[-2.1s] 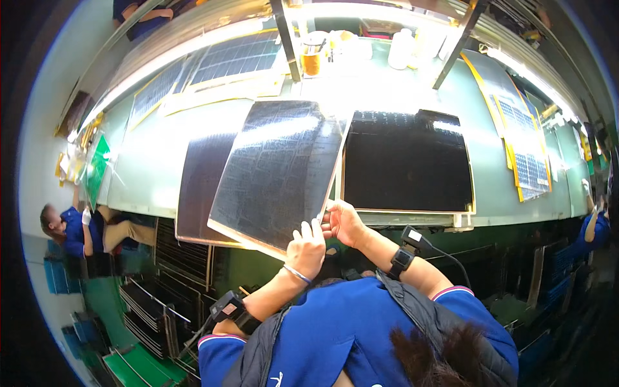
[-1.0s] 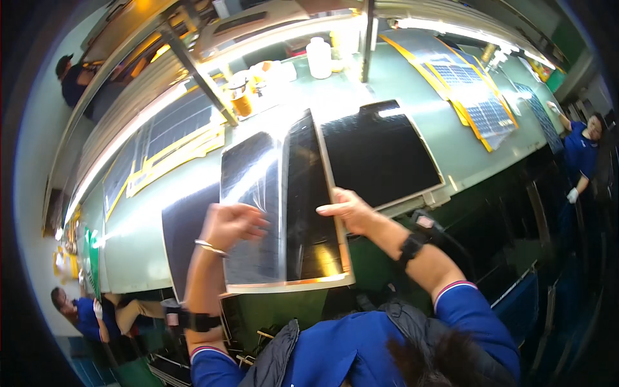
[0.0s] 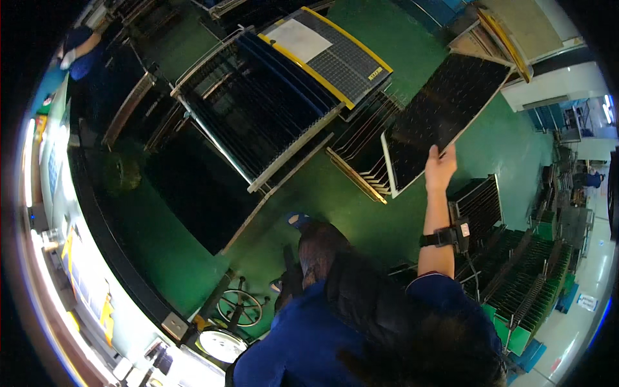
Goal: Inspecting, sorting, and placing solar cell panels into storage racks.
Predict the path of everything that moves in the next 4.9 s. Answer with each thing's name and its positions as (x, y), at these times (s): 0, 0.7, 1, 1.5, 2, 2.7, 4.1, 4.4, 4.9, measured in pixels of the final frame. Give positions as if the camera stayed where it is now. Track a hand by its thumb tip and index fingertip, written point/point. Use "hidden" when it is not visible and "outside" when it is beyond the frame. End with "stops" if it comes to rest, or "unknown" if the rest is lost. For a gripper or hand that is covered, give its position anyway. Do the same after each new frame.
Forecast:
black copper-edged solar panel: (443, 118) (399, 140) (395, 132) (391, 129) hidden hidden hidden hidden hidden
clear plastic film sheet: hidden hidden hidden hidden hidden (206, 346) (198, 357) stops
left hand: (205, 385)/(204, 384) (175, 382)/(171, 382) (172, 381)/(168, 381) outside outside (258, 382)/(264, 375) outside outside outside
right hand: (435, 143)/(451, 136) (395, 157)/(407, 150) (394, 145)/(403, 137) (391, 126)/(408, 130) (327, 216)/(327, 215) (166, 325)/(165, 317) (151, 331)/(150, 331) (146, 356)/(145, 348) (147, 346)/(145, 344)

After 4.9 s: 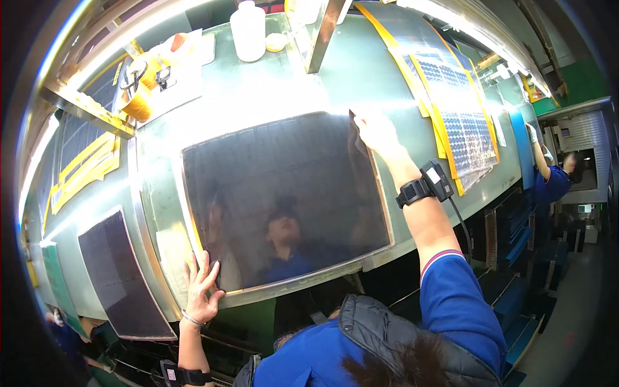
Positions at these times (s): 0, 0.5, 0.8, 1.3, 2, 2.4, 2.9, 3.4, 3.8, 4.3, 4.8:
left hand: (221, 297)/(219, 264) (220, 295)/(210, 263) (251, 245)/(239, 216) (194, 165)/(179, 148) (192, 163)/(180, 145) (275, 147)/(270, 130) (327, 130)/(315, 111) (328, 130)/(320, 109) (303, 129)/(305, 126) (300, 121)/(302, 126) (301, 118)/(306, 120)
right hand: (357, 119)/(356, 112) (352, 123)/(355, 108) (355, 127)/(361, 112) (366, 216)/(377, 167) (366, 257)/(357, 232) (351, 129)/(356, 107) (344, 126)/(351, 106) (342, 124)/(349, 108) (363, 108)/(351, 103) (399, 141)/(423, 128) (354, 158)/(378, 131)

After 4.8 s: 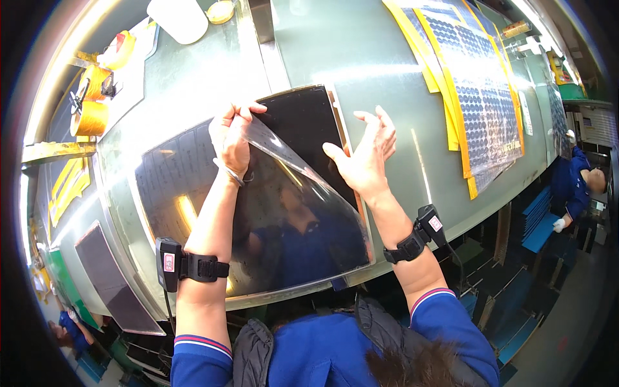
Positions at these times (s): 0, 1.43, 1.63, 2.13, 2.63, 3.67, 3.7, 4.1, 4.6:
clear plastic film sheet: (251, 203) (256, 184) (252, 187) (252, 187) (266, 207) hidden hidden hidden hidden
black copper-edged solar panel: (255, 192) (255, 192) (255, 192) (255, 192) (264, 212) hidden hidden hidden hidden
left hand: (245, 109)/(255, 109) (321, 113)/(326, 89) (304, 120)/(304, 95) (158, 186)/(134, 174) (230, 324)/(208, 308) unknown
right hand: (331, 149)/(363, 112) (450, 251)/(445, 245) (374, 194)/(383, 168) (320, 123)/(347, 92) (369, 275)/(384, 249) outside outside (388, 268)/(396, 224) (174, 285)/(185, 278)

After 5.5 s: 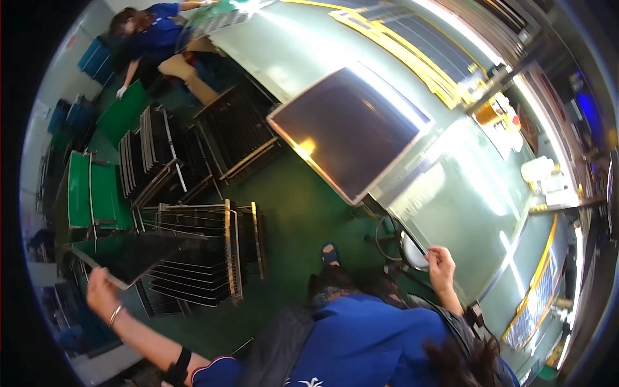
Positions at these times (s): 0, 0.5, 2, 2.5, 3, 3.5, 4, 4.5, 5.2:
clear plastic film sheet: (348, 131) (348, 131) (348, 131) (348, 131) (348, 131) (348, 131) (352, 127) outside (433, 239)
black copper-edged solar panel: (133, 254) (415, 141) (443, 243) (459, 247) (535, 271) (468, 229) stops
left hand: (100, 270)/(101, 267) (430, 231)/(429, 233) (387, 196)/(404, 193) (392, 187)/(402, 182) (335, 204)/(347, 181) (342, 201)/(345, 197) (340, 164)/(343, 164) (386, 160)/(387, 142) (374, 226)/(374, 224)
right hand: (431, 253)/(431, 250) (436, 262)/(437, 234) (455, 310)/(453, 307) (476, 305)/(478, 306) (549, 320)/(546, 315) (412, 239)/(426, 219) (380, 172)/(374, 161) (487, 46)/(476, 32) (439, 305)/(447, 305)

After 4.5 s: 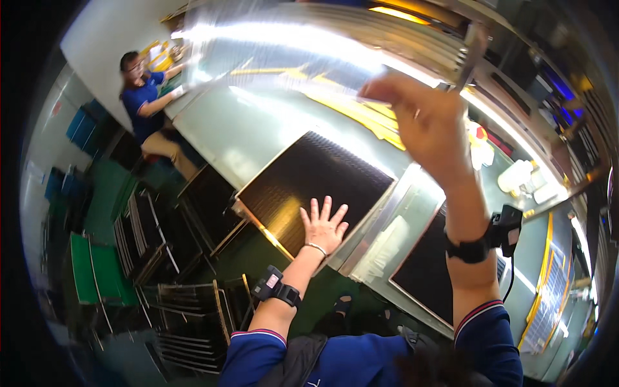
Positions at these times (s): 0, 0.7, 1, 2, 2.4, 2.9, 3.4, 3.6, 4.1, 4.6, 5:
clear plastic film sheet: (285, 63) (406, 289) (436, 281) (446, 273) (445, 271) (450, 270) (446, 268) (447, 267) stops
left hand: (346, 224)/(344, 205) (341, 292)/(341, 289) (383, 267)/(391, 240) (390, 279)/(413, 254) (387, 282)/(410, 256) (381, 281)/(407, 255) (379, 281)/(404, 256) (379, 280)/(404, 255) (390, 284)/(397, 262) (452, 210)/(449, 195) (448, 210)/(445, 194)
right hand: (389, 98)/(370, 88) (429, 347)/(439, 344) (463, 328)/(464, 321) (480, 315)/(485, 309) (477, 318)/(481, 313) (504, 278)/(500, 273) (500, 259)/(502, 253) (500, 258)/(503, 251) (495, 259)/(507, 257) (496, 258)/(509, 252) (473, 326)/(484, 309)

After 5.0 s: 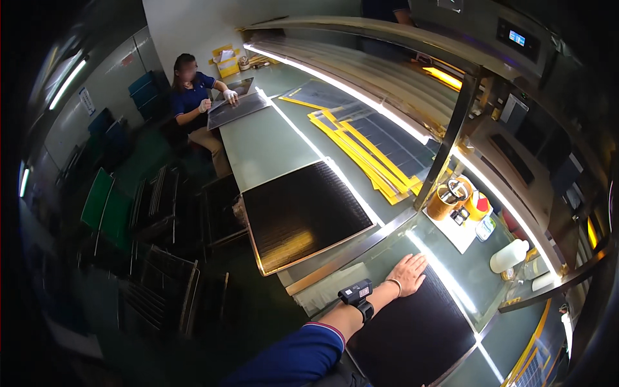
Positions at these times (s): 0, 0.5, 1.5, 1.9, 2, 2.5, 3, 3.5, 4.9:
black copper-edged solar panel: (305, 213) (305, 213) (305, 213) (305, 213) (305, 213) (282, 206) (309, 241) (307, 248) (294, 249)
clear plastic film sheet: (414, 331) (414, 331) (414, 331) (399, 340) hidden hidden hidden hidden hidden
black copper-edged solar panel: (414, 331) (414, 331) (414, 331) (394, 345) (394, 343) (395, 335) (362, 345) stops
clear plastic film sheet: hidden hidden hidden hidden hidden hidden (303, 242) (295, 251) (272, 253)
left hand: (424, 276)/(426, 259) (424, 277)/(427, 257) (332, 338)/(342, 311) (303, 305)/(312, 286) (279, 290)/(281, 253) (246, 239)/(249, 235) (275, 294)/(273, 288) (282, 295)/(283, 292) (255, 270)/(261, 266)
right hand: outside (399, 382)/(410, 362) outside outside outside (388, 345)/(406, 331) (376, 351)/(389, 338) (285, 316)/(282, 302) (281, 296)/(284, 296)

